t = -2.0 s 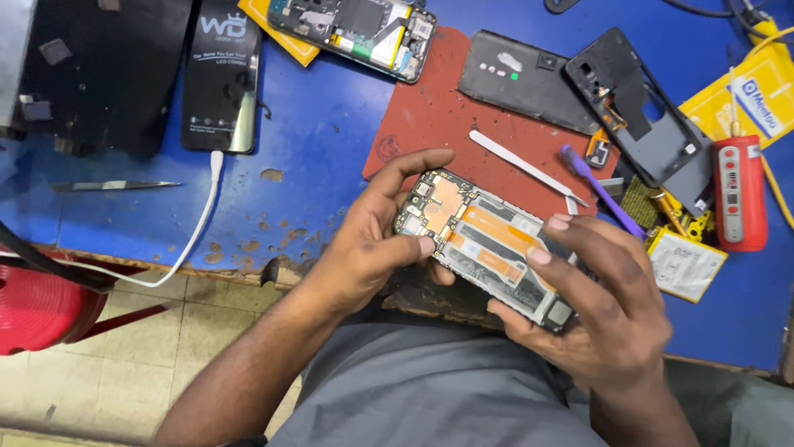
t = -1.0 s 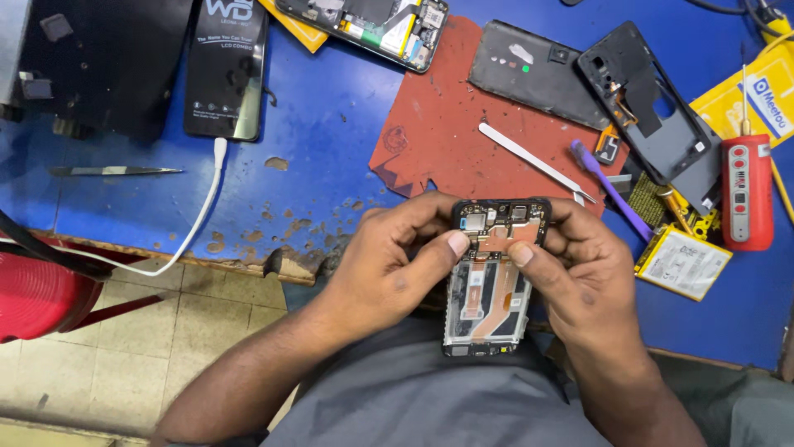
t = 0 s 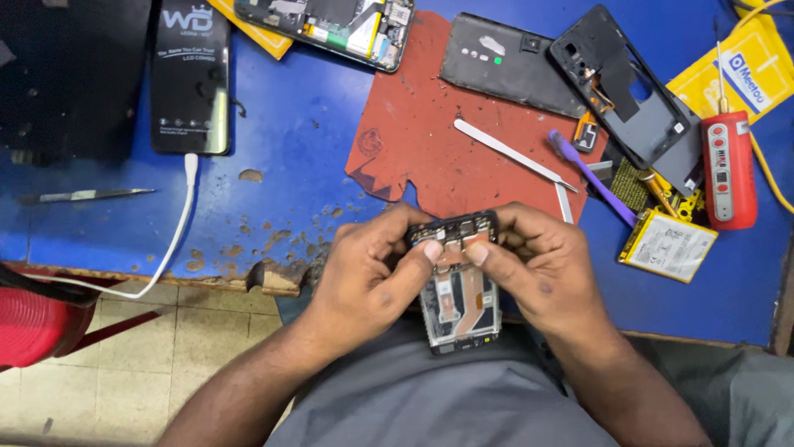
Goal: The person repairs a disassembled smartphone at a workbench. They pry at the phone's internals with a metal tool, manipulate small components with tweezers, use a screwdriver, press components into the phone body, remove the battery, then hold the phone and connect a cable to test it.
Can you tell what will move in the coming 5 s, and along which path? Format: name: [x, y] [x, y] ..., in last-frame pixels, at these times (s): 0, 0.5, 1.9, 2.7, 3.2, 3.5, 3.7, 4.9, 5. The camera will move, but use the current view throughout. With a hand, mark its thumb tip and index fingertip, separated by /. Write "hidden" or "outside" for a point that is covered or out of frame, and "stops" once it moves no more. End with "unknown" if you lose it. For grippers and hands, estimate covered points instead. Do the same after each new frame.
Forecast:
opened phone body with orange flex cables: [458, 283] [447, 265] [448, 191] [447, 184] stops
silver metal tweezers: [514, 155] [514, 155] [514, 155] [514, 155] [514, 155] [502, 150] [499, 150] [644, 151] [620, 168]
left hand: [434, 245]/[436, 241] [412, 236]/[416, 202] [402, 215]/[401, 159] [392, 229]/[402, 190] [390, 222]/[400, 175] stops
right hand: [478, 249]/[468, 234] [454, 264]/[466, 196] [482, 223]/[502, 175] [562, 165]/[571, 147] [570, 151]/[583, 122] [555, 141]/[554, 123] [535, 150]/[524, 126] [607, 133]/[630, 128] [604, 159]/[623, 145]

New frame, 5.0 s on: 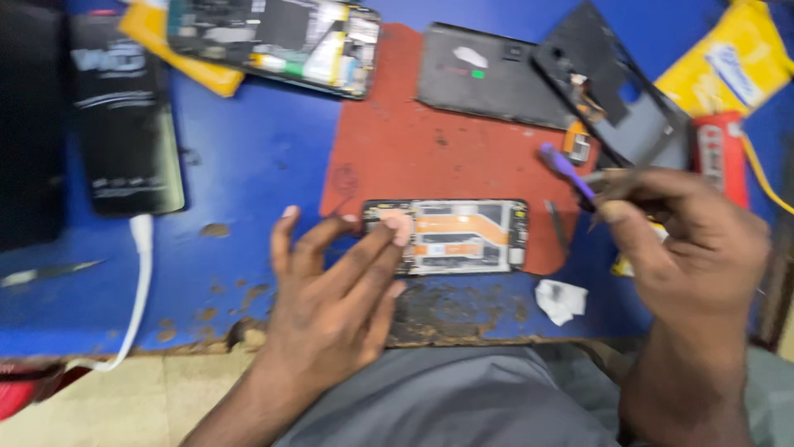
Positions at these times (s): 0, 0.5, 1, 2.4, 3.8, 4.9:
silver metal tweezers: [620, 189] [552, 228] [559, 219] stops
gold precision screwdriver: hidden hidden [661, 207] outside outside outside
left hand: [393, 286]/[400, 237] [393, 288]/[400, 248] [396, 293]/[403, 255] [343, 93]/[346, 56] stops
right hand: [612, 201]/[631, 185] [606, 243]/[618, 228] [648, 219]/[670, 207] [538, 6]/outside outside outside

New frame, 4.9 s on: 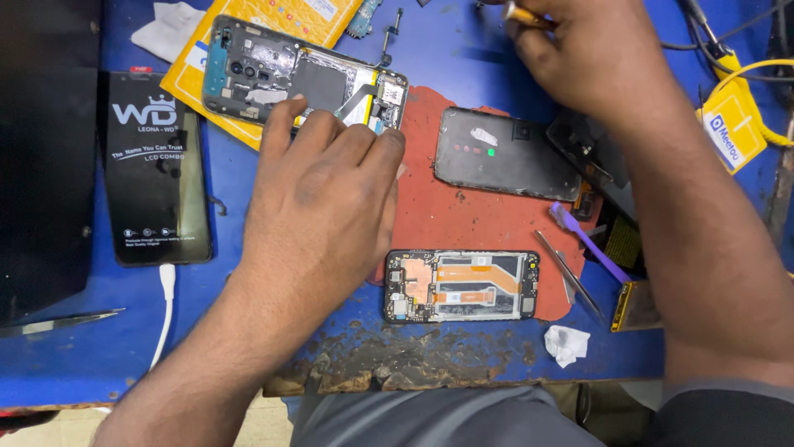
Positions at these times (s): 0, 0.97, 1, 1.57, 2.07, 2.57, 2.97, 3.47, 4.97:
gold precision screwdriver: [528, 17] [536, 10] [535, 9] [555, 8] [551, 8] [571, 4] [539, 13] [534, 22] [584, 72]
right hand: [524, 35]/[514, 13] [534, 22]/[539, 11] [534, 21]/[539, 11] [534, 20]/[538, 12] [538, 25]/[545, 11] [553, 14]/[560, 11] [533, 32]/[521, 6] [537, 35]/[512, 2] [581, 68]/[634, 34]

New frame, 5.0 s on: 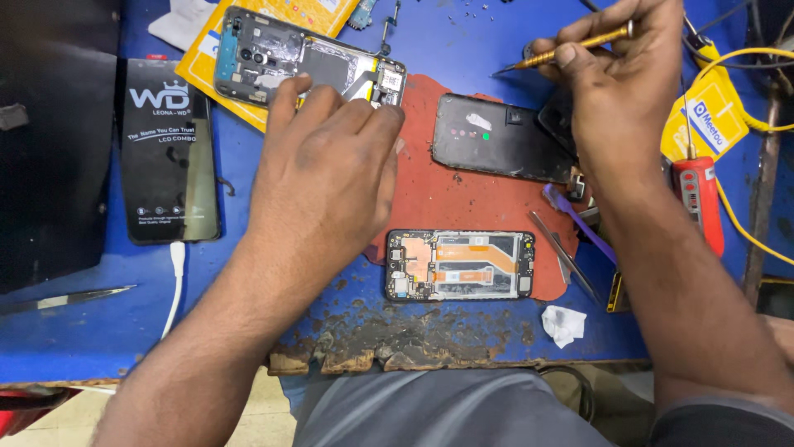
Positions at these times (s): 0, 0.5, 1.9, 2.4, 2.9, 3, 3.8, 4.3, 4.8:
opened phone body with orange flex cables: [459, 266] [459, 266] [459, 266] [459, 266] [464, 265] [463, 264] [473, 266] [484, 255] [476, 254]
gold precision screwdriver: [571, 48] [579, 179] [559, 202] [530, 228] [467, 241] [506, 227] [639, 231] [637, 229] [532, 225]
left hand: [393, 149]/[394, 123] [465, 197]/[461, 162] [470, 210]/[461, 194] [396, 211]/[391, 183] [402, 254]/[375, 205] [402, 255]/[377, 206] [415, 305]/[452, 209] [425, 292]/[441, 211] [413, 295]/[433, 232]
right hand: [569, 45]/[615, 9] [581, 180]/[654, 175] [552, 206]/[612, 198] [524, 233]/[583, 212] [467, 248]/[501, 226] [499, 233]/[553, 209] [638, 230]/[724, 224] [630, 230]/[712, 221] [529, 236]/[569, 215]

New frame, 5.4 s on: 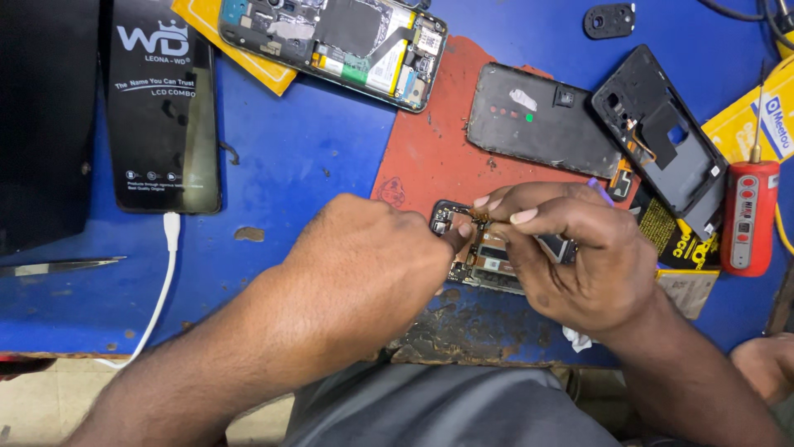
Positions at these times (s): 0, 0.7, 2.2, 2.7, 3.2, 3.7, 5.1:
opened phone body with orange flex cables: [499, 250] [498, 260] [493, 269] [492, 270] [521, 290] [527, 275] [519, 276]
gold precision screwdriver: [494, 219] [484, 219] [482, 221] [481, 221] [692, 272] [585, 307] [612, 238]
left hand: [408, 268]/[442, 224] [418, 281]/[409, 266] [420, 276]/[410, 264] [414, 272]/[403, 266] [438, 178]/[455, 153] [437, 306]/[462, 279] [453, 313]/[480, 230]
right hand: [498, 227]/[522, 217] [472, 243]/[481, 217] [468, 244]/[476, 211] [456, 239]/[460, 201] [664, 267]/[661, 251] [553, 309]/[569, 273] unknown

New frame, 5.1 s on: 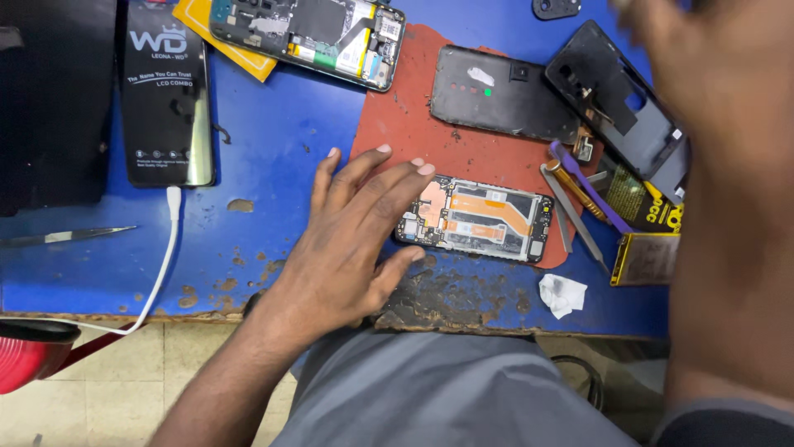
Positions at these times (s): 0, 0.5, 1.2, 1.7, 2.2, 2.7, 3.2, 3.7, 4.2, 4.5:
opened phone body with orange flex cables: [475, 220] [468, 213] [468, 213] [451, 203] [457, 206] [479, 205] [473, 201] [478, 196] stops
small phone camera module: hidden hidden [473, 154] [431, 232] [437, 228] [409, 237] [398, 226] [405, 226] [411, 224] [413, 224]
left hand: [416, 256]/[425, 167] [381, 211]/[389, 144] [357, 206]/[358, 179] [370, 247]/[368, 232] [390, 255]/[389, 170] [401, 252]/[399, 165] [387, 236]/[388, 187] [397, 226]/[392, 162] [401, 228]/[398, 160] [403, 230]/[402, 158]

